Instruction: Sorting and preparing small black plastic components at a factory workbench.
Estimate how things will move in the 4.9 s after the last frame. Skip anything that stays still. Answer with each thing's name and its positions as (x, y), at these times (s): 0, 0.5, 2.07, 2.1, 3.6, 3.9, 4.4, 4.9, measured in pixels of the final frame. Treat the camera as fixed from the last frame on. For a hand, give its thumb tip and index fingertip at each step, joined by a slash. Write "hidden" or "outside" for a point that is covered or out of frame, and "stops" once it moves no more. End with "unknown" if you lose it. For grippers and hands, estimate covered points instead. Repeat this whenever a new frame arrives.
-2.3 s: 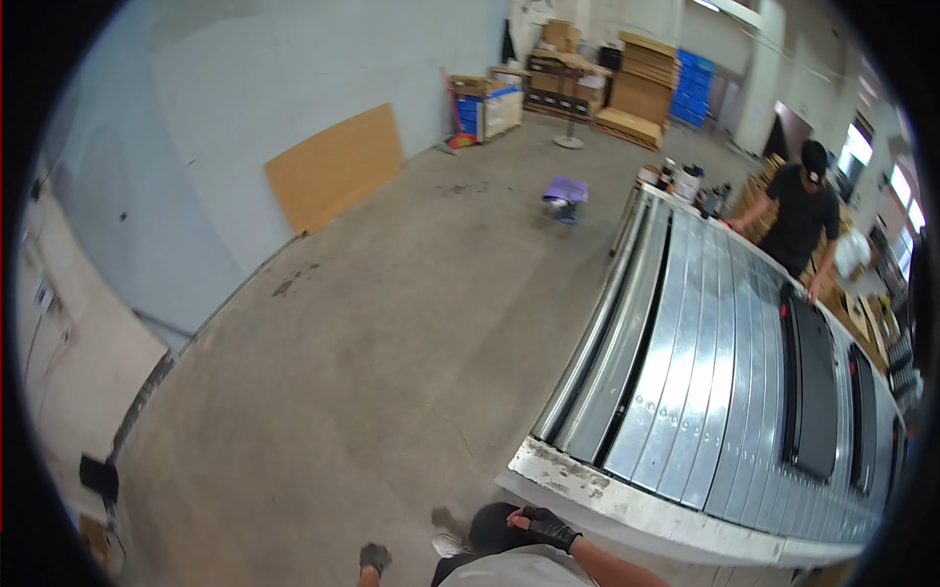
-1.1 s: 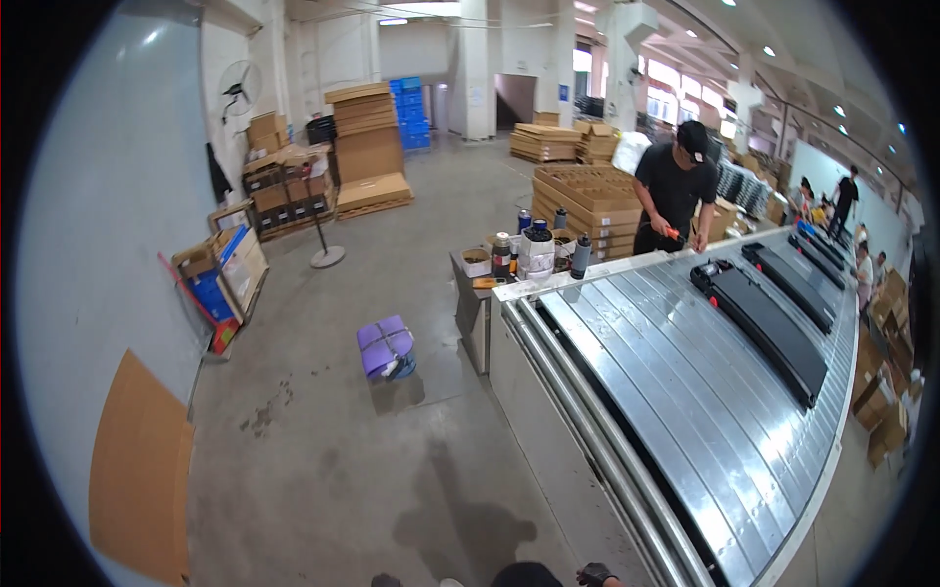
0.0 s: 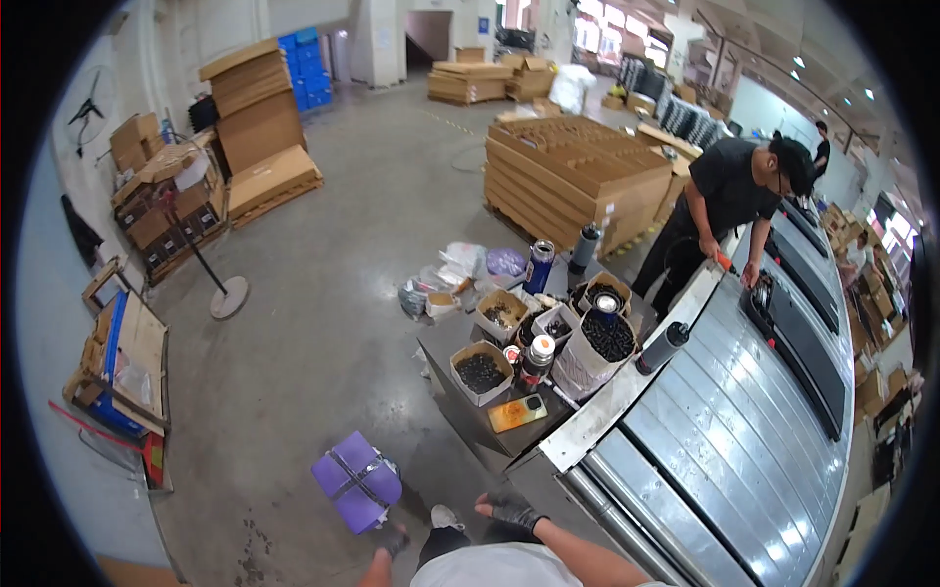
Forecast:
handful of small black bolts: hidden hidden hidden hidden (457, 312) (458, 306) (465, 301) (452, 286)
left hand: (407, 541)/(399, 540) (404, 405)/(406, 406) (479, 358)/(484, 354) (479, 359)/(483, 355) (453, 314)/(462, 312) (457, 308)/(461, 312) (467, 298)/(467, 305) (457, 287)/(461, 292)
right hand: (474, 510)/(475, 503) (466, 393)/(469, 391) (434, 345)/(440, 347) (434, 344)/(439, 347) (463, 314)/(463, 317) (468, 305)/(468, 309) (472, 300)/(473, 306) (490, 327)/(496, 322)

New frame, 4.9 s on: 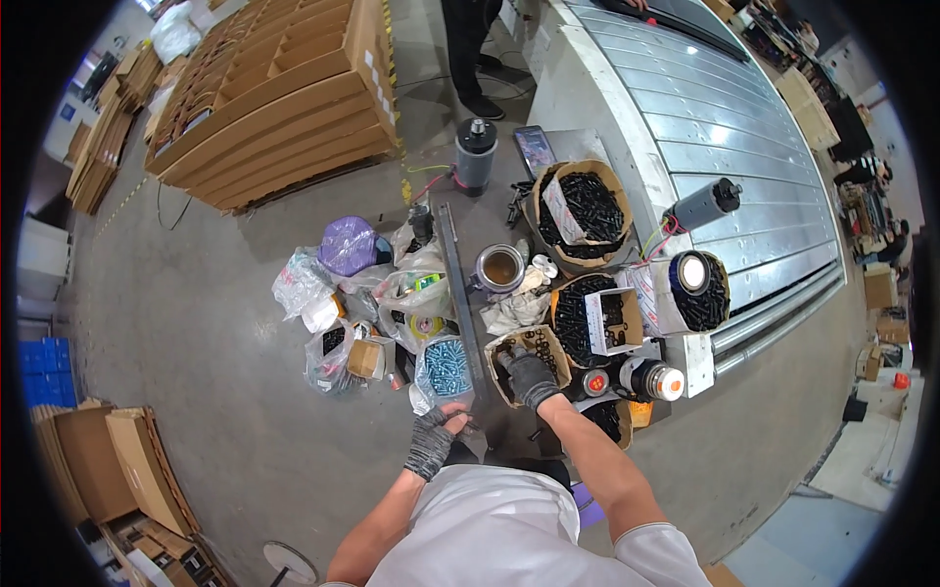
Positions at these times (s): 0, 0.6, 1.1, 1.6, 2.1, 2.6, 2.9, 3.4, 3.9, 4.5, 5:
handful of small black bolts: (455, 421) (477, 408) (501, 391) (510, 394) (517, 399) (519, 393) (519, 392) (532, 403) (529, 401) (531, 407) (504, 409)
pinch of small black washers: (513, 357) (539, 370) (541, 392) (539, 397) (533, 403) (542, 397) (556, 396) (555, 395) (552, 397) (549, 400) (540, 377)
left hand: (463, 416)/(466, 409) (481, 403)/(485, 395) (504, 393)/(503, 379) (513, 395)/(510, 382) (520, 394)/(520, 384) (520, 392)/(522, 381) (518, 390)/(521, 379) (533, 404)/(536, 394) (531, 401)/(534, 393) (528, 402)/(537, 395) (497, 402)/(510, 398)
right hand: (514, 370)/(505, 354) (544, 372)/(533, 369) (560, 410)/(542, 391) (551, 412)/(542, 397) (541, 415)/(537, 399) (561, 405)/(548, 394) (579, 398)/(564, 392) (570, 399)/(564, 390) (568, 401)/(563, 392) (560, 404)/(560, 397) (543, 382)/(545, 373)

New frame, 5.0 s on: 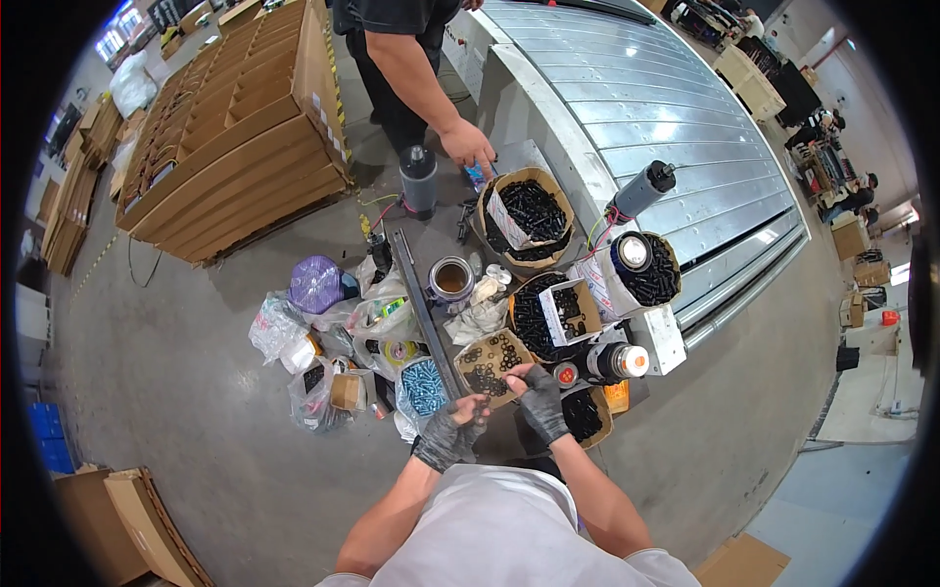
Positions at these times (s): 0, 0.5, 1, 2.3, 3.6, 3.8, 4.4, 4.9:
handful of small black bolts: (479, 411) (488, 409) (504, 435) (504, 409) (503, 449) (482, 452) (479, 441) (451, 445)
left hand: (471, 405)/(483, 401) (485, 407)/(490, 399) (504, 438)/(507, 423) (505, 416)/(505, 398) (509, 443)/(507, 438) (488, 448)/(482, 435) (483, 442)/(482, 434) (456, 439)/(458, 434)
right hand: (513, 382)/(514, 374) (502, 417)/(508, 406) (523, 443)/(524, 434) (554, 423)/(558, 420) (516, 454)/(515, 441) (514, 448)/(512, 442) (490, 438)/(489, 432) (487, 384)/(477, 360)

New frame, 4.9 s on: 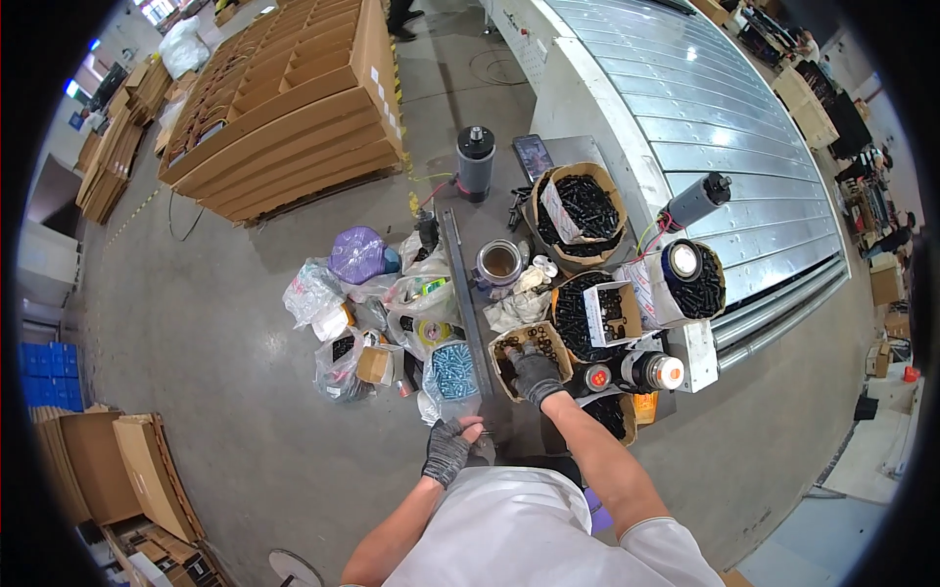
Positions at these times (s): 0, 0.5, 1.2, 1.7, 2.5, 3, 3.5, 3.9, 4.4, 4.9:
handful of small black bolts: (472, 431) (485, 414) (498, 389) (505, 385) (515, 383) (515, 384) (511, 381) (505, 381) (509, 381) (516, 384)
pinch of small black washers: (515, 354) (525, 360) (537, 372) (537, 375) (537, 383) stops
left hand: (478, 427)/(481, 422) (488, 413)/(491, 407) (499, 386)/(500, 381) (509, 384)/(510, 381) (512, 381)/(517, 377) (513, 378)/(518, 372) (506, 372)/(512, 372) (497, 373)/(502, 371) (505, 374)/(512, 368) (515, 377)/(520, 371)
right hand: (518, 375)/(511, 349) (526, 365)/(522, 357) (552, 376)/(538, 368) (542, 382)/(537, 372) (545, 387)/(535, 380) (535, 392)/(535, 387) (546, 390)/(534, 379) (557, 397)/(543, 378) (548, 390)/(539, 383) (539, 391)/(535, 388)

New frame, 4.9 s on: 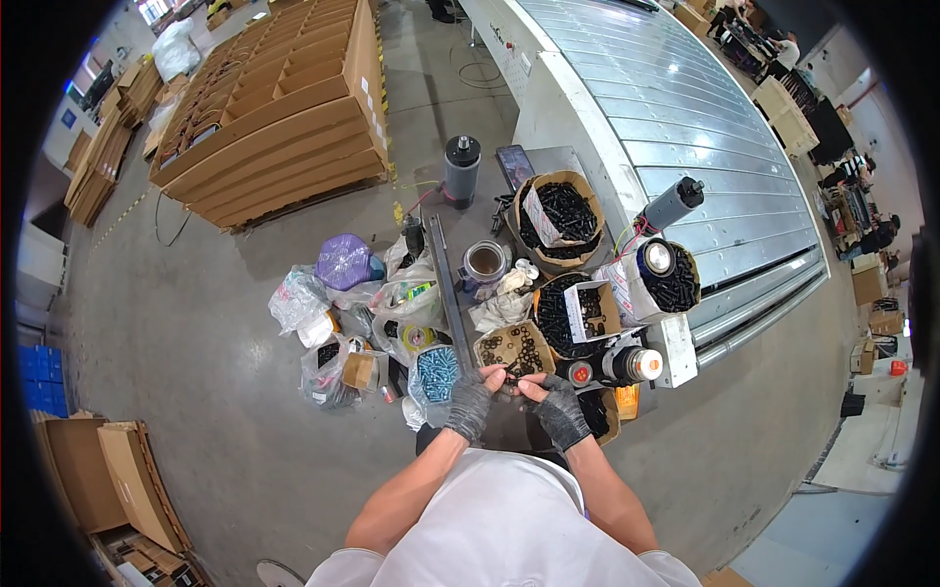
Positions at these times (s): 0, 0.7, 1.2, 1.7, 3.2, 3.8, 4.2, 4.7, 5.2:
handful of small black bolts: (502, 380) (495, 377) (473, 392) (451, 412) (495, 388) (501, 395) (510, 424) (535, 458) (499, 447)
pinch of small black washers: (517, 383) (521, 376) (528, 367) hidden hidden hidden hidden hidden hidden
left hand: (501, 373)/(505, 368) (490, 371)/(495, 366) (469, 383)/(474, 379) (451, 405)/(459, 401) (493, 385)/(498, 381) (501, 396)/(503, 391) (513, 420)/(518, 416) (539, 452)/(543, 449) (507, 440)/(508, 435)
right hand: (524, 385)/(520, 383) (552, 376)/(531, 371) (530, 381)/(524, 360) (507, 373)/(508, 359) (521, 391)/(519, 387) (519, 398)/(519, 389) (528, 425)/(527, 417) (548, 460)/(550, 451) (577, 406)/(582, 403)

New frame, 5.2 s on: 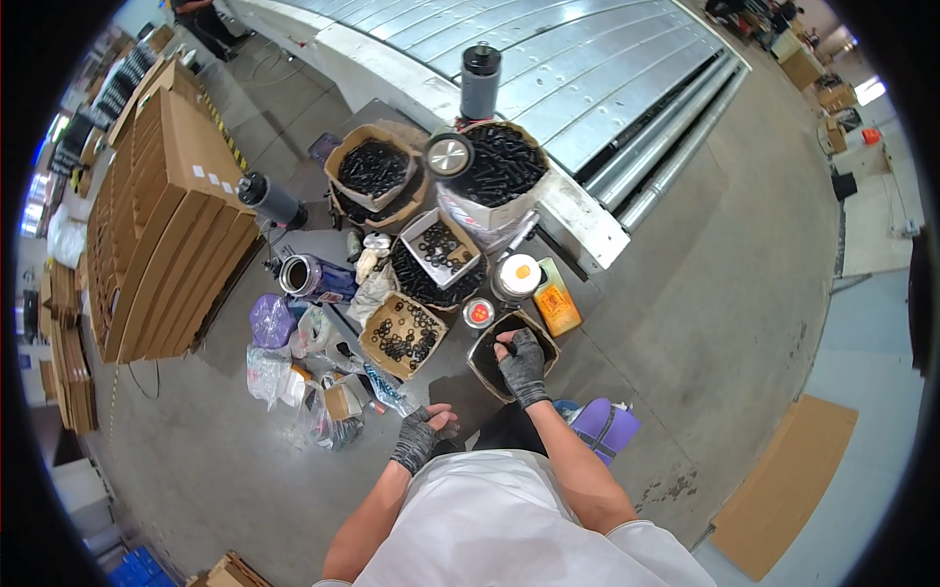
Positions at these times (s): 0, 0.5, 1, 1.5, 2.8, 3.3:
handful of small black bolts: (444, 423) (414, 404) (410, 406) (403, 391) hidden hidden
left hand: (446, 413)/(449, 406) (419, 398)/(422, 391) (413, 403)/(415, 396) (408, 387)/(410, 382) (400, 443)/(401, 442) (390, 497)/(391, 498)
right hand: (498, 346)/(502, 339) (503, 337)/(509, 328) (429, 337)/(425, 332) (432, 335)/(427, 332) (424, 339)/(418, 330) (421, 339)/(414, 330)

